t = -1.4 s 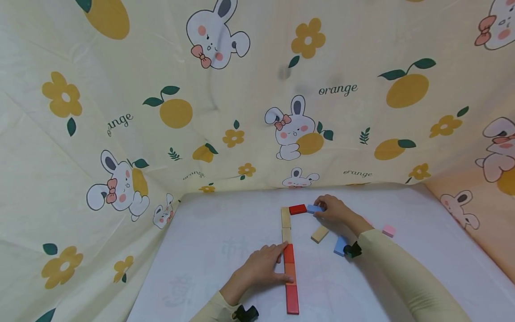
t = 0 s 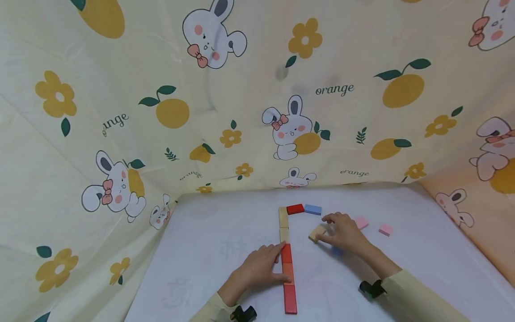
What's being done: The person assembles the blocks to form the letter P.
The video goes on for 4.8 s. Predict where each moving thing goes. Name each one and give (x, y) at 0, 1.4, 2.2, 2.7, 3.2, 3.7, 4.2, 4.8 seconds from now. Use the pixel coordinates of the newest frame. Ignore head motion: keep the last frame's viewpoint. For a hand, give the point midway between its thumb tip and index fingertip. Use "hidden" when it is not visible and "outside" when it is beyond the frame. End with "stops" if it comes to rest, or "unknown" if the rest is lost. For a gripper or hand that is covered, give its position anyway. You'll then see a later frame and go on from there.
natural wood block: (317, 233) (319, 232) (329, 223) stops
right hand: (323, 229) (324, 234) (332, 223) (332, 222) (332, 222) (331, 221) (346, 217) (372, 225)

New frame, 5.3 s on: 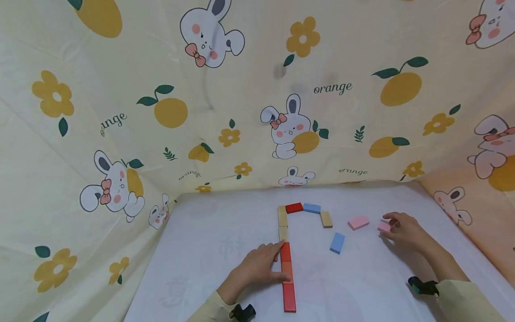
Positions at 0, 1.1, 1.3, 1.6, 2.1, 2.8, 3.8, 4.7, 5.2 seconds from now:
small pink square block: (384, 227) (352, 224) (343, 226) (328, 228) (308, 234) (295, 238) stops
right hand: (387, 226) (356, 226) (347, 227) (333, 229) (313, 234) (300, 240) (297, 239) (332, 234) (341, 242)

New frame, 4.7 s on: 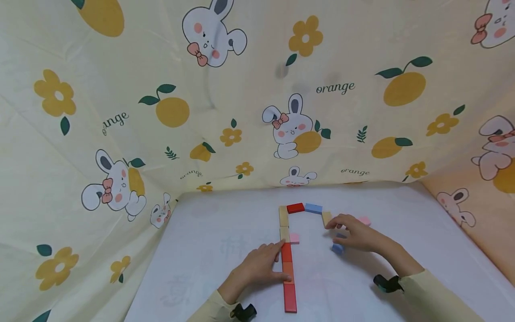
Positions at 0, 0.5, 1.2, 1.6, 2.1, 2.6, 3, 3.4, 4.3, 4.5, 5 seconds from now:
blue rectangular block: (338, 245) (339, 244) (338, 245) (334, 245) (320, 239) (312, 237) stops
right hand: (333, 235) (342, 243) (341, 246) (338, 245) (325, 240) (317, 237) (315, 239) (314, 238) (314, 237) (325, 232) (350, 224)

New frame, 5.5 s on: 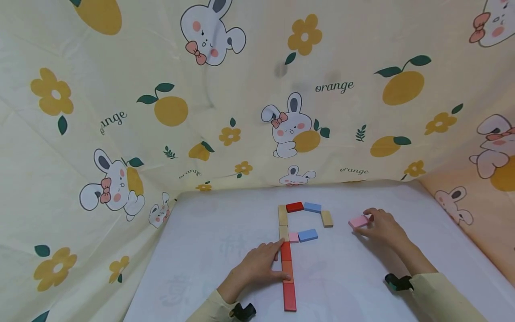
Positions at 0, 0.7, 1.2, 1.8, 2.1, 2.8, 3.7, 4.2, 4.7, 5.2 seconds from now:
pink rectangular block: (359, 222) (359, 221) (344, 228) (329, 234) stops
right hand: (365, 224) (365, 225) (349, 230) (335, 237) stops

